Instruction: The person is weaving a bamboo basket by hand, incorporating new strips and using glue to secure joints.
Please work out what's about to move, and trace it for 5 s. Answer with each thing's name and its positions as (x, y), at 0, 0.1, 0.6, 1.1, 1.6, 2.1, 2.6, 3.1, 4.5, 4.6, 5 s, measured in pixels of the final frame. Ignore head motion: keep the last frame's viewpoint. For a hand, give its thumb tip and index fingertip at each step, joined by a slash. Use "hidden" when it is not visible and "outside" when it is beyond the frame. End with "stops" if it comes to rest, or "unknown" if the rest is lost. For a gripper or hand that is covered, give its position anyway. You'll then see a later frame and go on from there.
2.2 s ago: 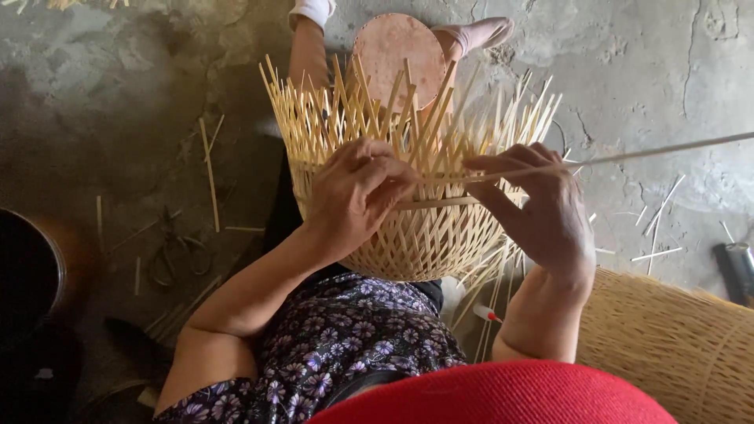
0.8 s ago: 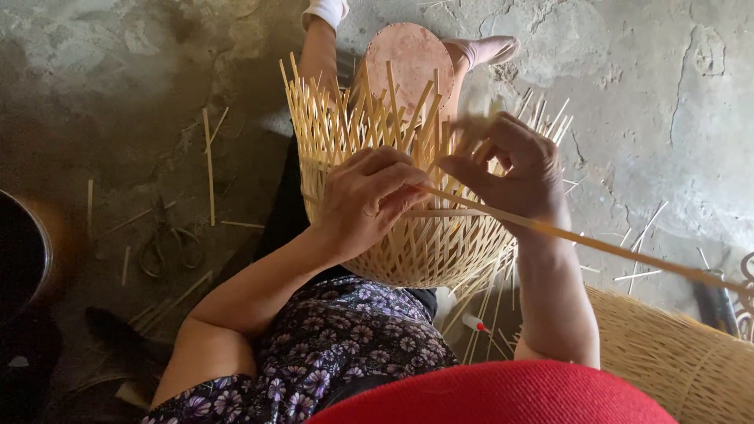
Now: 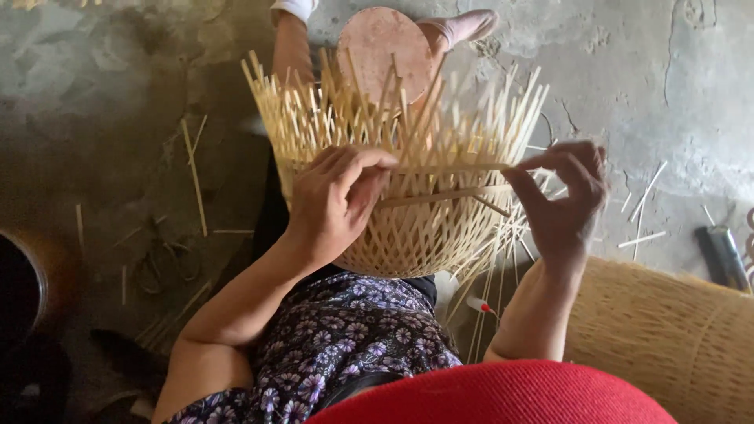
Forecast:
half-woven bamboo basket: (395, 188) (396, 185) (405, 189) (416, 178) (412, 181) (416, 178) (429, 178) (431, 178) (406, 187) (408, 187) (403, 183)
long thin bamboo strip: (507, 167) (511, 167) (585, 176) (577, 148) (594, 156) (586, 155) (597, 157) (606, 152) (578, 169) (577, 182) (530, 141)
left hand: (387, 172)/(386, 158) (390, 176)/(382, 159) (387, 179)/(379, 169) (382, 170)/(377, 159) (429, 166)/(460, 86) (435, 158)/(440, 124) (467, 162)/(468, 74) (458, 163)/(475, 88) (429, 185)/(422, 121) (432, 182)/(421, 125) (419, 172)/(420, 131)
right hand: (507, 169)/(526, 164) (516, 178)/(521, 181) (452, 164)/(462, 148) (453, 156)/(463, 150) (463, 168)/(470, 158) (453, 157)/(459, 147) (484, 165)/(493, 151) (486, 124)/(495, 107) (497, 139)/(504, 138) (518, 166)/(518, 164) (504, 149)/(516, 135)

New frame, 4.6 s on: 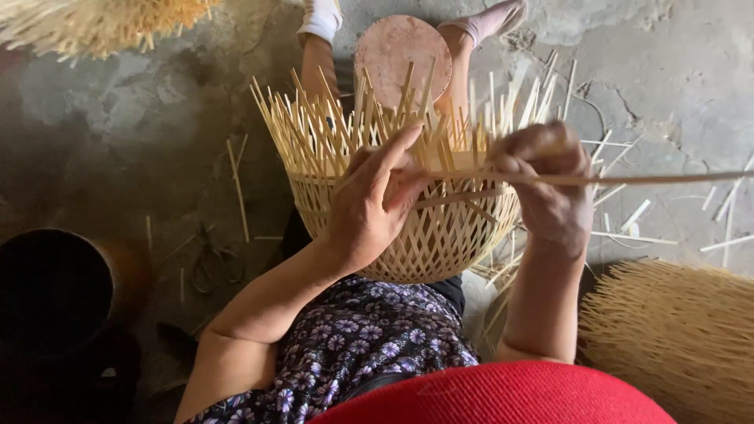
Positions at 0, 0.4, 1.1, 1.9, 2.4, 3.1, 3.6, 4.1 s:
long thin bamboo strip: (577, 180) (528, 139) (589, 137) (556, 137) (579, 145) (549, 142) (562, 139) (565, 156)
left hand: (431, 185)/(407, 130) (418, 176)/(408, 136) (424, 179)/(417, 134) (422, 179)/(421, 136) (437, 182)/(427, 152) (439, 183)/(424, 172) (437, 179)/(420, 169) (440, 184)/(424, 175)
right hand: (515, 166)/(515, 163) (504, 149)/(515, 134) (461, 159)/(463, 147) (475, 152)/(483, 145) (463, 159)/(474, 157) (473, 168)/(477, 166) (456, 165)/(467, 154) (448, 165)/(452, 144)

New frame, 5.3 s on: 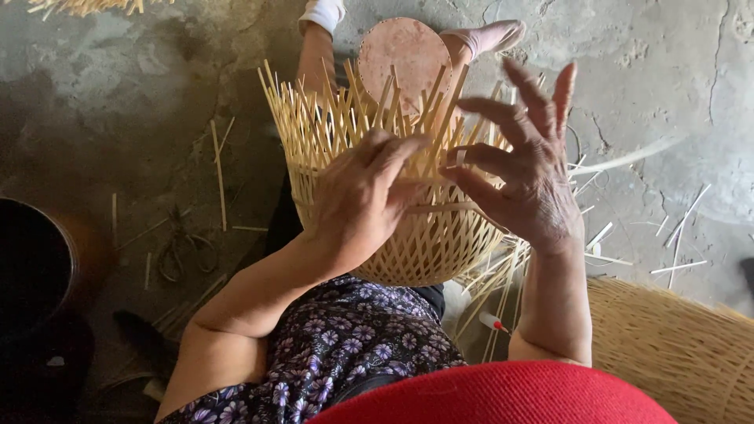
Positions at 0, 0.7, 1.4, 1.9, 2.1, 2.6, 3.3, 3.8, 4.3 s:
half-woven bamboo basket: (406, 194) (403, 194) (402, 196) (407, 197) (405, 196) (404, 193) (409, 163) (433, 180) (410, 179)
long thin bamboo strip: (571, 172) (546, 173) (535, 181) (528, 187) (528, 185) (527, 180) (550, 147) stops
left hand: (420, 184)/(417, 142) (425, 182)/(414, 139) (413, 175)/(407, 150) (413, 185)/(404, 176) (417, 183)/(404, 140) (393, 201)/(384, 174) (288, 161)/(319, 148) (295, 160)/(322, 151) (284, 145)/(279, 136)
right hand: (438, 165)/(455, 167) (433, 174)/(446, 164) (421, 181)/(436, 163) (414, 176)/(421, 158) (421, 180)/(427, 150) (420, 176)/(431, 123) (556, 187)/(553, 173) (522, 192)/(521, 171) (543, 192)/(549, 178)

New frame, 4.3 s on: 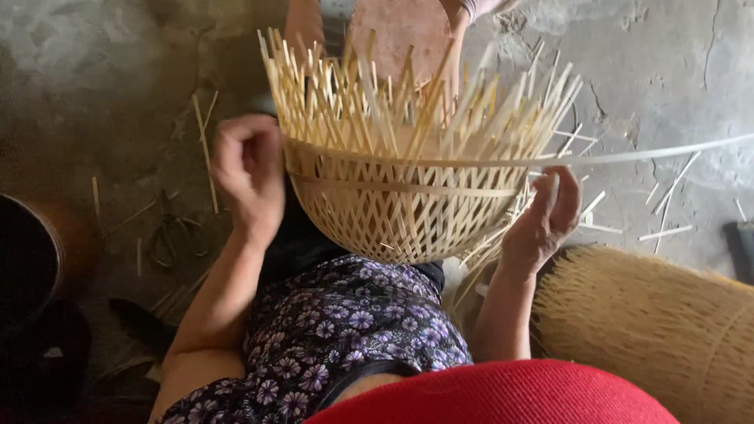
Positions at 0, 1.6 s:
half-woven bamboo basket: (410, 165) (404, 194)
long thin bamboo strip: (589, 159) (612, 238)
left hand: (273, 131)/(267, 120) (428, 201)/(414, 194)
right hand: (551, 183)/(558, 169) (529, 196)/(521, 183)

